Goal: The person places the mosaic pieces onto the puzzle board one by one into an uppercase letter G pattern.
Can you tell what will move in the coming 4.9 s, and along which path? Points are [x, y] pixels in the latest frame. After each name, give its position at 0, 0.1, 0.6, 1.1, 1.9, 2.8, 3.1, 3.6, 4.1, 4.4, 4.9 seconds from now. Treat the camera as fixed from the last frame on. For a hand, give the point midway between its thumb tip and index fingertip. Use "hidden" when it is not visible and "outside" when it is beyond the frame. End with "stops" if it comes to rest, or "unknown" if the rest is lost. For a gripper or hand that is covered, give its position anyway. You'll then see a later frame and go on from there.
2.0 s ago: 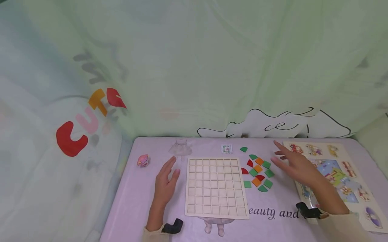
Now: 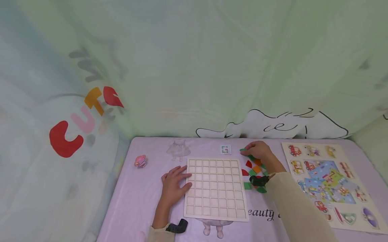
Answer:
green quarter-circle mosaic piece: [243, 150] [243, 150] [243, 151] [243, 152] [233, 164] [227, 169] [226, 170] [227, 170] [222, 170] stops
right hand: [252, 151] [253, 151] [253, 151] [253, 151] [243, 162] [237, 166] [236, 166] [236, 167] [230, 166] stops

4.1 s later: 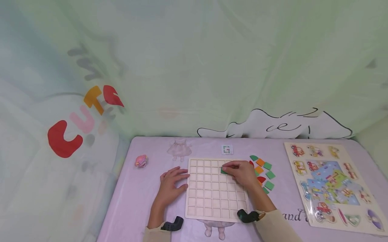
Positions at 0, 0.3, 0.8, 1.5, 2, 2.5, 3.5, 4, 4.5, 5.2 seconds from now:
right hand: [231, 167] [230, 168] [230, 168] [230, 168] [231, 169] [250, 162] [270, 162] stops

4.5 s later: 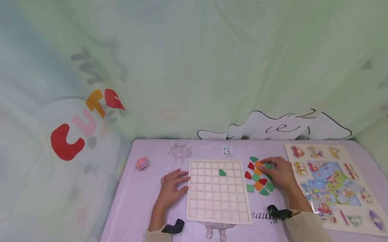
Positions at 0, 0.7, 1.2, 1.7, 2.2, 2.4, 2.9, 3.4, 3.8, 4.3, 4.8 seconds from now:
orange square mosaic piece: [258, 164] [261, 167] [247, 165] [227, 170] [216, 168] [215, 169] [215, 171] stops
right hand: [268, 164] [270, 166] [256, 164] [236, 169] [226, 167] [226, 167] [225, 168] [225, 169] [225, 170] [225, 169] [235, 166]

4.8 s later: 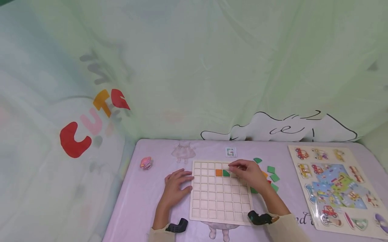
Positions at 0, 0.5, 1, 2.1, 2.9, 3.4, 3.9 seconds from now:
green square mosaic piece: [271, 169] [271, 169] [271, 169] [273, 171] [257, 169] [230, 169] [215, 173]
right hand: [238, 167] [274, 167] [283, 170] [284, 172] [267, 168] [241, 168] [226, 171]

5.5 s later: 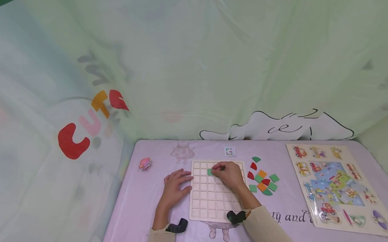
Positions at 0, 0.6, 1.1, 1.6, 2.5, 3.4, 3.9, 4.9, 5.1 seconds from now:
green quarter-circle mosaic piece: [256, 159] [256, 159] [256, 159] [256, 159] [256, 159] [239, 163] [218, 169] [205, 173] [205, 173]
right hand: [221, 170] [222, 170] [228, 168] [262, 156] [267, 160] [249, 161] [227, 169] [214, 171] [214, 171]

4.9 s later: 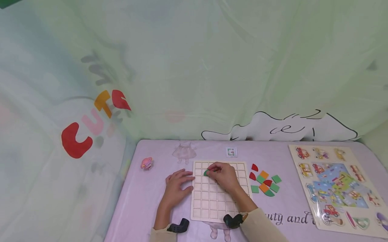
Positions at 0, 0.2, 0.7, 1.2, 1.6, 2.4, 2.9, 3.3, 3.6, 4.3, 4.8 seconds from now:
green square mosaic piece: [261, 179] [261, 179] [261, 179] [261, 179] [261, 179] [261, 179] [261, 179] [261, 179] [261, 179] [261, 179] [257, 169]
right hand: [216, 171] [216, 171] [216, 170] [215, 170] [215, 171] [218, 171] [253, 164] [268, 173] [269, 177] [269, 178] [265, 166]

